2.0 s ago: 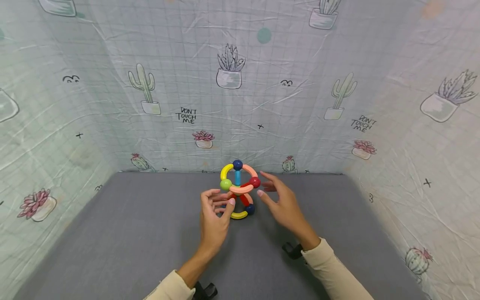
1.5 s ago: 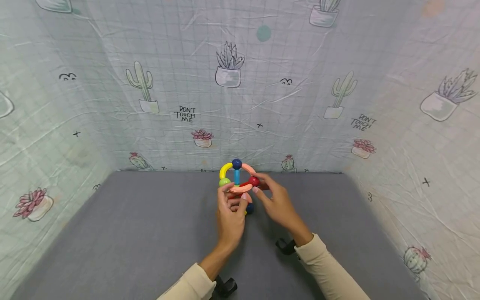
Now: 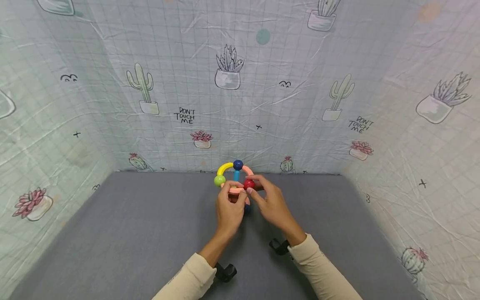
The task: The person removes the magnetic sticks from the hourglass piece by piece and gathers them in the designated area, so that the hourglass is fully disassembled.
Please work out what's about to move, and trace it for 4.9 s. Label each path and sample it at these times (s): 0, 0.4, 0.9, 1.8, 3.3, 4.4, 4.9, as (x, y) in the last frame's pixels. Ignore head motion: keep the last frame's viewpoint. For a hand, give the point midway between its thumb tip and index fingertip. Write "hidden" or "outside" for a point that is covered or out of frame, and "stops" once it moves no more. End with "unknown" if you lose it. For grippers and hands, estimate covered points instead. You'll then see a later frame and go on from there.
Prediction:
pink curved magnetic stick: (235, 191) (232, 193) (225, 192) (212, 203) (113, 225) hidden (100, 236)
left hand: (243, 189) (236, 187) (225, 190) (212, 203) (112, 224) (131, 211) (199, 198)

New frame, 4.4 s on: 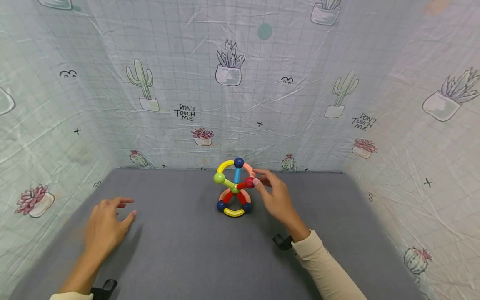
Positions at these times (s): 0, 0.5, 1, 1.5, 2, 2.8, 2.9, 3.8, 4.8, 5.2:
red magnetic ball: (251, 182) (250, 183) (250, 183) (244, 184) (238, 186) (237, 186) (237, 186) (193, 181) (163, 175) (159, 178)
pink curved magnetic stick: (249, 169) (249, 169) (249, 169) (250, 172) (249, 181) hidden hidden hidden hidden hidden
left hand: (132, 208) (199, 196) (241, 190) (244, 186) (242, 185) (240, 184) (240, 184) (195, 180) (164, 175) (159, 178)
right hand: (251, 176) (252, 176) (249, 180) (246, 184) (242, 187) stops

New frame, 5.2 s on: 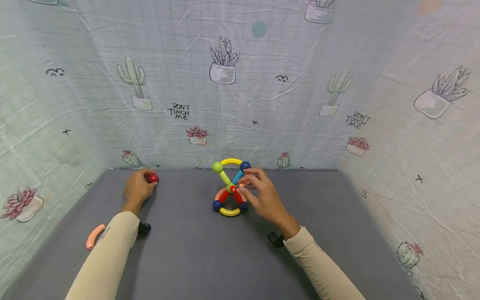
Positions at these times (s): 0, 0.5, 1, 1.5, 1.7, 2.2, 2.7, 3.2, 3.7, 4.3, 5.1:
red straight magnetic stick: (233, 189) (233, 189) (233, 189) (233, 189) (233, 189) (235, 189) (237, 188) (236, 191) (234, 199) (249, 200) (306, 203)
left hand: (153, 178) (159, 170) (206, 156) (224, 158) (224, 159) (222, 160) (221, 162) (221, 163) stops
right hand: (237, 187) (237, 187) (238, 189) (237, 191) (234, 192) (230, 191) (234, 188) (232, 191) (231, 202) (246, 199) (303, 197)

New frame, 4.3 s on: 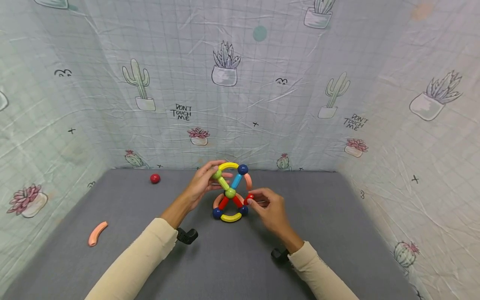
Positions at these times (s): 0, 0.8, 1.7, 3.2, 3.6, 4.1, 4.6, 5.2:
red straight magnetic stick: (249, 198) (305, 202) hidden (319, 212) stops
pink curved magnetic stick: (248, 181) (248, 181) (248, 181) (248, 181) (248, 181) (248, 183) (249, 183) (241, 196)
left hand: (220, 165) (219, 165) (221, 166) (218, 165) (224, 172) (248, 185) (248, 184) (241, 194)
right hand: (247, 198) (302, 197) (307, 195) (236, 158) stops

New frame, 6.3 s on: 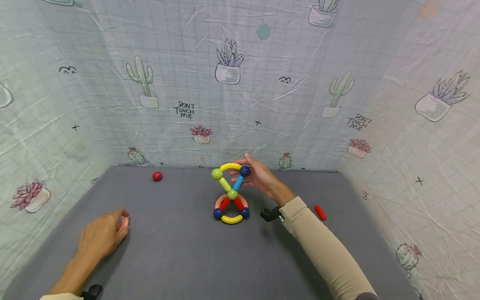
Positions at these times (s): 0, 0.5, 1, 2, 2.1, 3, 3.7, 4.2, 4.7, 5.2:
green magnetic ball: (217, 173) (217, 173) (217, 173) (217, 174) (217, 174) (193, 169) (149, 171) (145, 176) stops
left hand: (125, 221) (141, 211) (199, 185) (218, 176) (218, 176) (194, 169) (149, 171) (143, 177) (142, 179) (173, 159)

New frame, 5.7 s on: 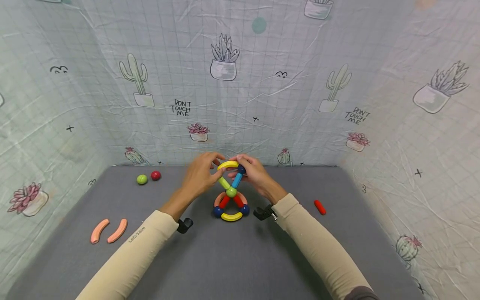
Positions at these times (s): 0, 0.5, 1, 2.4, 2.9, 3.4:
yellow curved magnetic stick: (228, 164) (230, 166) (229, 165) (148, 220) (135, 227) hidden
left hand: (223, 165) (229, 167) (227, 165) (142, 226) (128, 233) (156, 209)

